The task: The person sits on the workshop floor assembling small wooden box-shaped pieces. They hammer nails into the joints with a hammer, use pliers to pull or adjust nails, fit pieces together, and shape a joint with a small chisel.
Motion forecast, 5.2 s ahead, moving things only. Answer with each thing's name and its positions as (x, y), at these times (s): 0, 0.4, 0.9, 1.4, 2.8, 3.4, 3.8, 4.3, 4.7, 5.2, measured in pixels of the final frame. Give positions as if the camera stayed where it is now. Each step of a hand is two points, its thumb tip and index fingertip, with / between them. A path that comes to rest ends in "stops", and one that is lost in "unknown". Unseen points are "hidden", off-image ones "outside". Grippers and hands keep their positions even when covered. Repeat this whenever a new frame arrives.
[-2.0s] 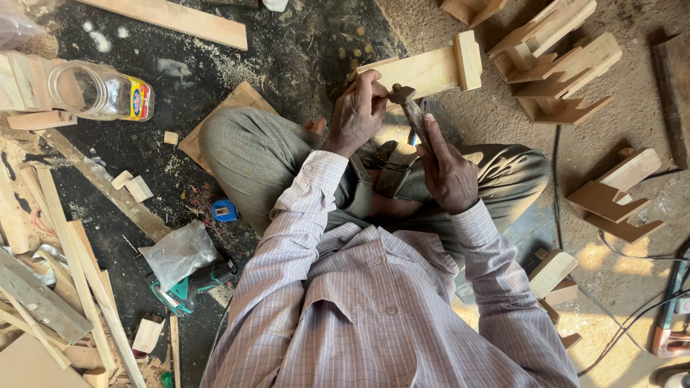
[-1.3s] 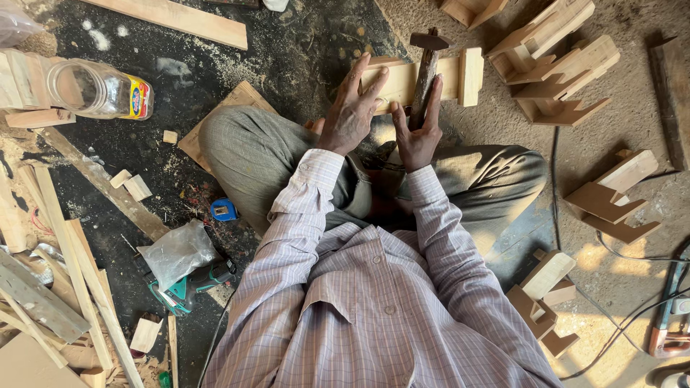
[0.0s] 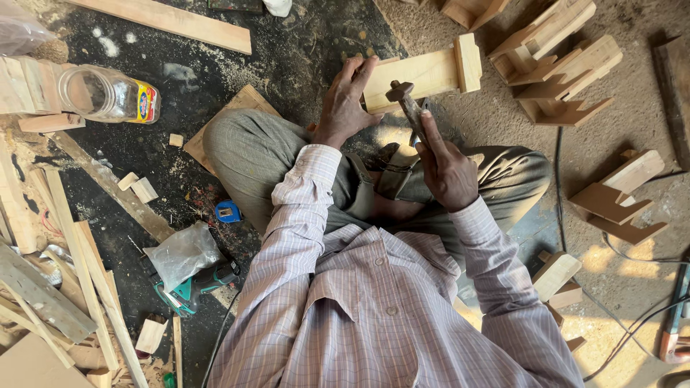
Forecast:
hammer with wooden handle: (414, 116) (407, 121) (440, 115) (483, 146) (400, 147) stops
blue-handled pliers: (417, 129) (417, 129) (417, 129) (417, 129) (431, 115) (445, 115) (431, 149) (432, 125) (428, 93) (410, 63)
wooden assembly with notched side panels: (418, 75) (418, 77) (414, 77) (413, 75) (414, 73) (416, 71) (414, 71) (417, 70) (415, 69) (402, 71)
right hand: (421, 149)/(435, 118) (419, 150)/(431, 122) (435, 146)/(458, 120) (453, 151)/(476, 130) (406, 124)/(439, 106) (424, 122)/(442, 114) (428, 153)/(441, 108) (406, 134)/(412, 107) (421, 93)/(420, 83) (460, 38)/(427, 54)

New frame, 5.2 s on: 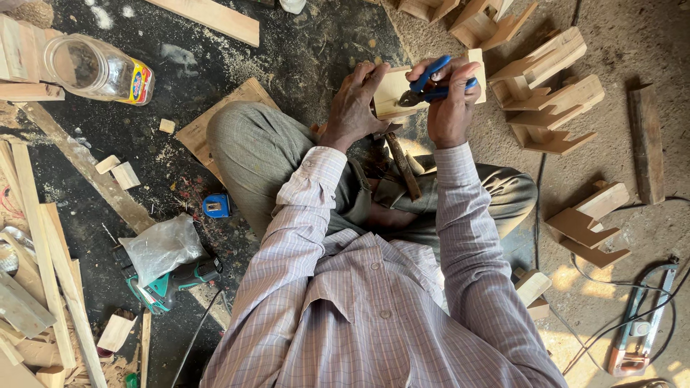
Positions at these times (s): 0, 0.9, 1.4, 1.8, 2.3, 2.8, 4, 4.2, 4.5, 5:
hammer with wooden handle: (401, 162) (401, 162) (401, 162) (401, 162) (401, 162) (401, 162) (407, 146) stops
blue-handled pliers: (431, 86) (447, 130) stops
wooden assembly with notched side panels: (410, 88) (405, 67) (374, 61) (378, 63) (330, 85) (343, 82) (350, 80) (353, 81) (353, 72) (334, 75)
small flat pinkish wooden block: hidden hidden hidden hidden (384, 103) (400, 93) (409, 89) stops
left hand: (391, 125)/(386, 64) (379, 110)/(368, 49) (338, 114)/(358, 77) (353, 85)/(365, 78) (353, 83)/(344, 80) (370, 77)/(350, 71) (341, 92)/(341, 39) (341, 90)/(371, 50) (357, 68)/(370, 51) (327, 61)/(341, 48)
right hand: (477, 68)/(442, 78) (450, 98)/(479, 98) (441, 148)/(430, 116) (414, 144)/(427, 118) (383, 127)/(398, 99) (405, 74)/(422, 71) (387, 146)/(402, 131) (386, 146)/(400, 131) stops

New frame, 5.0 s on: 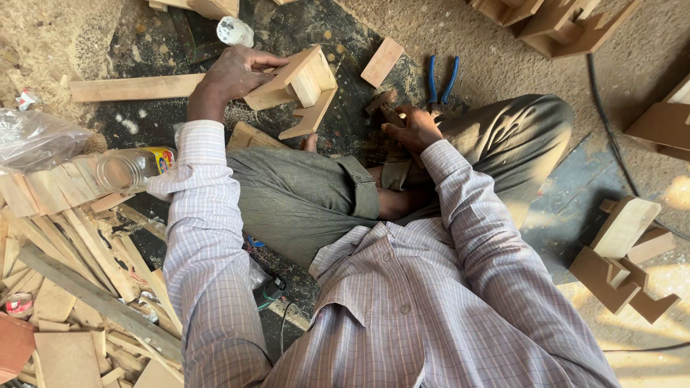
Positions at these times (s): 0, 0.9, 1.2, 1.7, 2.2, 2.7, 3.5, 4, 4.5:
hammer with wooden handle: (395, 121) (388, 118) (386, 118) (383, 117) (382, 118) (382, 120) (377, 123) (368, 135) (361, 147)
wooden assembly with notched side panels: (295, 86) (314, 54) (291, 37) (285, 38) (290, 46) (311, 71) stops
left hand: (282, 78)/(290, 58) (300, 54)/(297, 42) (308, 50)/(273, 11) (337, 43)/outside (317, 23)/outside (342, 100)/(348, 96) (333, 114)/(328, 100) (205, 228)/(199, 229) (225, 242)/(227, 237)
right hand: (380, 126)/(393, 108) (374, 122)/(391, 102) (372, 122)/(389, 100) (368, 121)/(386, 100) (368, 122)/(385, 100) (367, 121)/(385, 98) (371, 118)/(384, 101) (369, 116)/(378, 115) (366, 122)/(375, 123)

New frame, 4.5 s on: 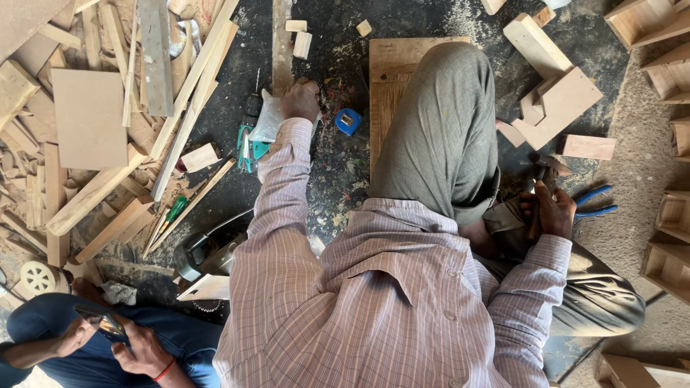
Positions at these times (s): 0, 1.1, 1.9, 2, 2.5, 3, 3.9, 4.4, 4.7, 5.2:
hammer with wooden handle: (542, 189) (551, 190) (552, 187) (553, 187) (595, 157) (606, 115) (608, 120) (594, 118) (611, 138) (607, 125)
left hand: (315, 90)/(321, 89) (615, 74)/(636, 63) (594, 77)/(613, 65) (594, 77)/(611, 65) (588, 86)/(604, 67) (588, 81)/(602, 59) (588, 80)/(598, 60) (583, 82)/(596, 61) (540, 72)/(608, 43) (536, 95)/(601, 55)
right hand: (536, 172)/(533, 178) (560, 182)/(552, 180) (560, 183)/(551, 182) (559, 182)/(548, 183) (583, 174)/(622, 164) (583, 135)/(629, 113) (592, 129)/(636, 108) (576, 135)/(618, 114) (589, 148)/(639, 133) (585, 141)/(632, 123)

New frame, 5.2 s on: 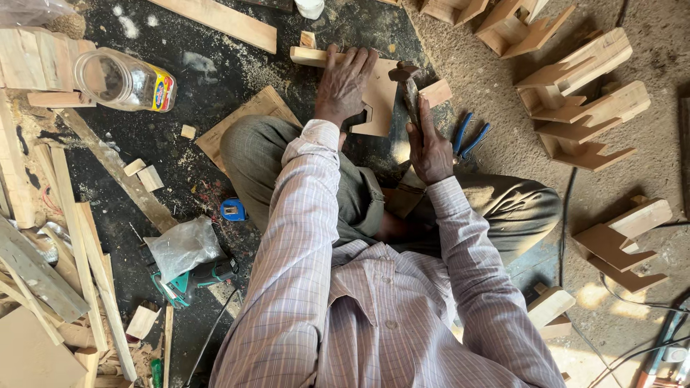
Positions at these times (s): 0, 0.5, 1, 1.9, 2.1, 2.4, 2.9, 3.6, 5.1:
hammer with wooden handle: (412, 100) (417, 91) (398, 99) (430, 107) (405, 94) (404, 96) (437, 127) (421, 237) (421, 237)
wooden assembly with notched side panels: (367, 84) (370, 83) (370, 83) (369, 84) (370, 84) (369, 85) (373, 85) (383, 121) (359, 211)
left hand: (359, 96)/(375, 42) (357, 96)/(377, 43) (358, 97)/(378, 43) (357, 83)/(376, 40) (357, 91)/(374, 45) (359, 89)/(374, 47) (371, 96)/(376, 45) (363, 111)/(385, 99) (349, 180)/(403, 203)
right hand: (407, 121)/(425, 88) (414, 114)/(429, 82) (402, 114)/(414, 82) (410, 119)/(424, 89) (408, 120)/(421, 88) (403, 120)/(415, 88) (431, 137)/(461, 114) (435, 165)/(457, 129) (387, 270)/(414, 234)

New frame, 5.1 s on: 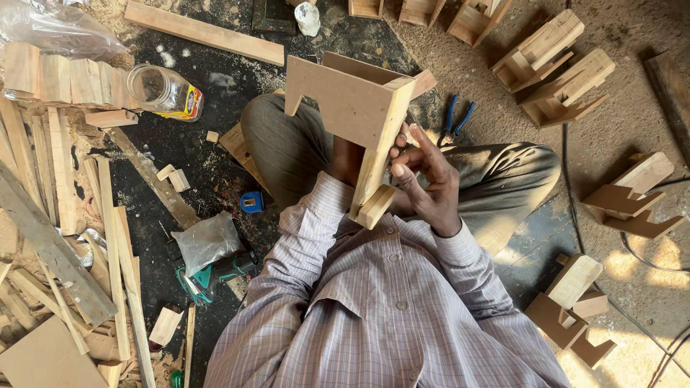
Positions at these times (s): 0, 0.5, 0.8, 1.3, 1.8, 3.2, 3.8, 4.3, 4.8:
blue-handled pliers: (455, 121) (455, 121) (455, 121) (455, 121) (455, 121) (417, 65) (400, 64) (397, 69) (397, 74)
wooden assembly with notched side panels: (364, 121) (381, 140) (386, 154) (399, 119) (361, 88) (352, 94) stops
left hand: (354, 99)/(402, 115) (374, 117)/(416, 142) (376, 143)/(400, 164) (384, 164)/(369, 98) (338, 118)/(350, 65) (337, 111)/(358, 77) (337, 111)/(357, 76) (338, 118)/(349, 77) (346, 109)/(359, 73)
right hand: (396, 169)/(414, 127) (413, 126)/(421, 96) (414, 124)/(420, 118) (439, 108)/(439, 113) (401, 86)/(394, 100) (448, 25)/(424, 32) (413, 23)/(397, 35) (402, 29)/(383, 37) (385, 37)/(369, 55)

